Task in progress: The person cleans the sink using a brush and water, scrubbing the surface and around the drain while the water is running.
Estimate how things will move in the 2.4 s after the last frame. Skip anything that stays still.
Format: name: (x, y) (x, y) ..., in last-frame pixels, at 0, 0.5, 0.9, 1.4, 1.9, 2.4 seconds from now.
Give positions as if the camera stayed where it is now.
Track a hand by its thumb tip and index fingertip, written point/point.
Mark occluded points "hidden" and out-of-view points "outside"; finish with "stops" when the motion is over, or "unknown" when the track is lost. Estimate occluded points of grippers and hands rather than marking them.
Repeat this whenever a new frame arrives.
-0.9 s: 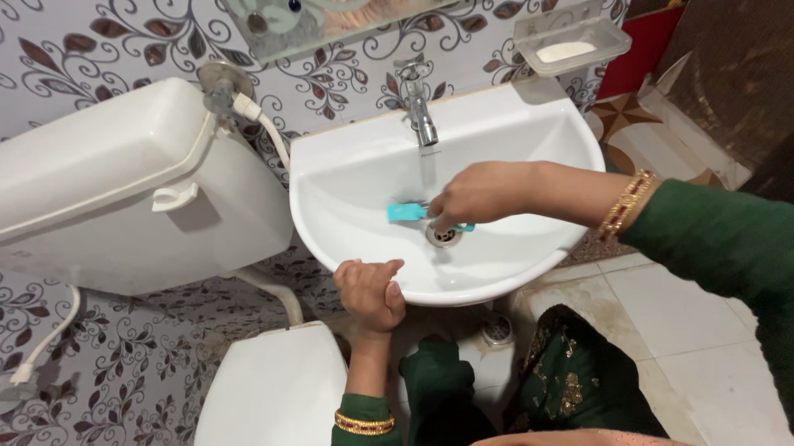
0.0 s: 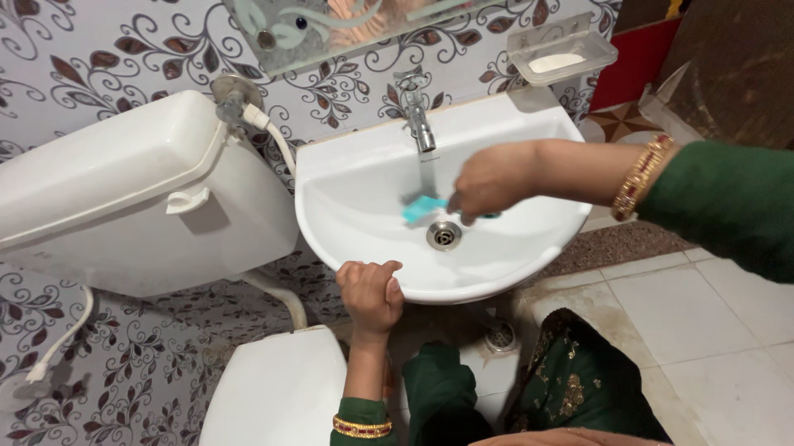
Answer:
turquoise scrub brush: (447, 207) (497, 201) (479, 174) (548, 177) (582, 137) (569, 228)
right hand: (473, 218)/(463, 223) (521, 216)/(508, 221) (524, 179)/(491, 190) (587, 180)/(549, 184) (622, 151)/(573, 145) (599, 245)/(561, 237)

